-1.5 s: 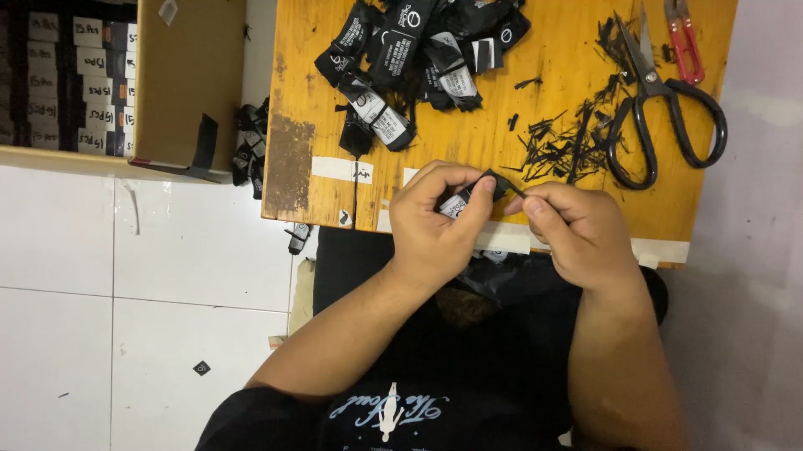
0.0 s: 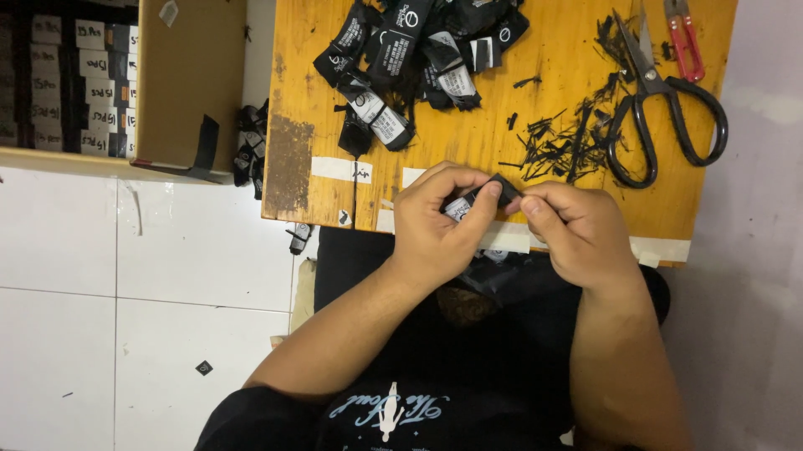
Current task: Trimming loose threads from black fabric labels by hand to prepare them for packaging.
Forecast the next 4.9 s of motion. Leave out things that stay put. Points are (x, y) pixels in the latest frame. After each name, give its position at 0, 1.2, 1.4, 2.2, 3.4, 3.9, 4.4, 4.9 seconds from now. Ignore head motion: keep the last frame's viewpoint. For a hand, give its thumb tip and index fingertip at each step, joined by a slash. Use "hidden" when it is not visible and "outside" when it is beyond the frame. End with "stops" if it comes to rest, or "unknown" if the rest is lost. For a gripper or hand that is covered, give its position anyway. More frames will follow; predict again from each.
black fabric label with white tag: (478, 198) (479, 197) (479, 197) (478, 196) (485, 201) (497, 205) (505, 198) (504, 199)
small metal thread snips: (523, 197) (524, 196) (524, 196) (524, 197) (558, 186) stops
left hand: (496, 181)/(491, 186) (495, 182)/(495, 185) (497, 183)/(496, 186) (493, 180)/(499, 181) (494, 188)/(501, 183) (513, 220)/(495, 231) (509, 196)/(500, 188) (509, 199)/(504, 197)
right hand: (529, 196)/(514, 220) (531, 194)/(515, 219) (531, 195)/(515, 221) (531, 196)/(513, 219) (549, 187)/(531, 190) (531, 197)/(535, 185) (525, 194)/(535, 189) (523, 190)/(532, 190)

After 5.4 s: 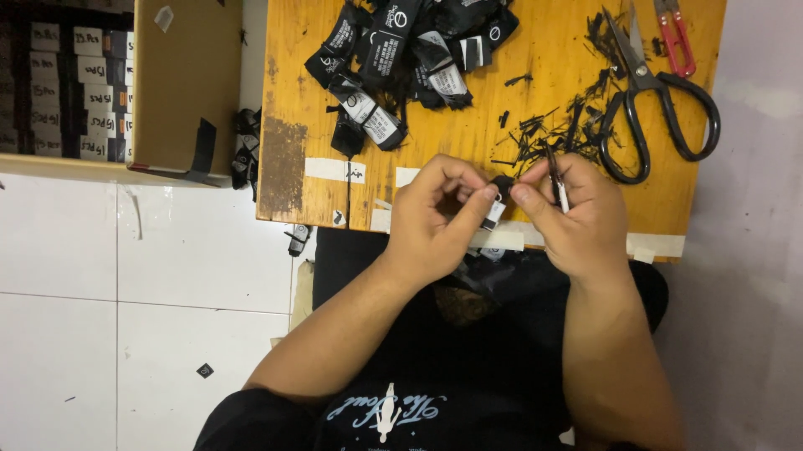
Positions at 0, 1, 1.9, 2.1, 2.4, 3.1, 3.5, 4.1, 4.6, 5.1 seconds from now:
black fabric label with white tag: (497, 200) (463, 195) (464, 200) stops
small metal thread snips: (557, 183) (518, 200) stops
left hand: (491, 189)/(483, 190) (480, 189)/(461, 157) (480, 197)/(462, 152) (480, 197)/(462, 152) (481, 195)/(462, 151) (479, 193)/(460, 151) (481, 195)/(461, 153) (478, 193)/(461, 151) (480, 195)/(462, 150) (482, 198)/(466, 154)
right hand: (517, 187)/(528, 180) (527, 206)/(505, 205) (523, 208)/(500, 209) (525, 206)/(500, 209) (523, 207)/(500, 208) (528, 208)/(503, 213) (525, 208)/(503, 217) (522, 208)/(504, 217) (526, 209)/(506, 215) (526, 208)/(502, 208)

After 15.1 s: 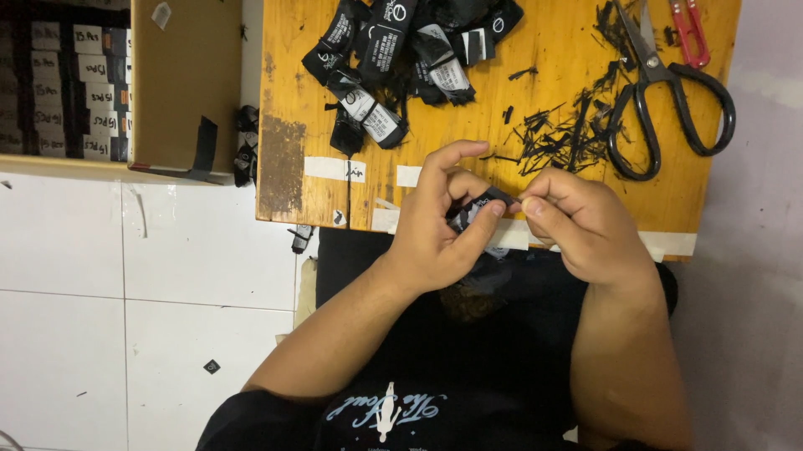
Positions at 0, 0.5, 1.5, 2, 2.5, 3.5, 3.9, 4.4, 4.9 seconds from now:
black fabric label with white tag: (477, 205) (477, 205) (491, 203) (499, 195) (506, 194) (475, 190) stops
small metal thread snips: (522, 200) (523, 200) (554, 187) (561, 194) (565, 192) (531, 189) (538, 194) (542, 187) (536, 190)
left hand: (494, 203)/(483, 149) (495, 202)/(484, 148) (507, 209)/(498, 161) (502, 202)/(488, 170) (508, 197)/(503, 200) (487, 181)/(497, 177) (486, 183)/(496, 182) stops
right hand: (531, 200)/(520, 222) (532, 199)/(525, 222) (528, 195)/(527, 180) (526, 193)/(528, 183) (536, 190)/(537, 183) (545, 198)/(513, 206) (550, 202)/(517, 204) (553, 195)/(518, 193) (552, 203)/(523, 208)

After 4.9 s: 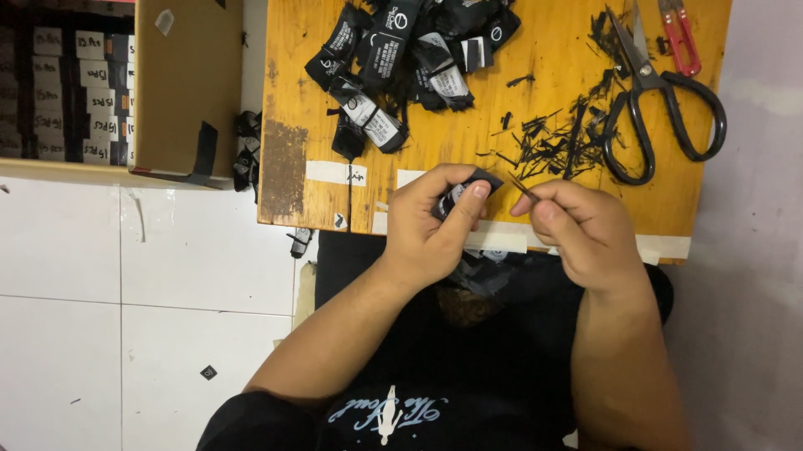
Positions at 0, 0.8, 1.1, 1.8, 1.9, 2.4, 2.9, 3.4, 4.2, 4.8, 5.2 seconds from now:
right hand: (545, 207)/(518, 212) (539, 204)/(508, 211) (537, 201)/(508, 210) (532, 202)/(504, 210) stops

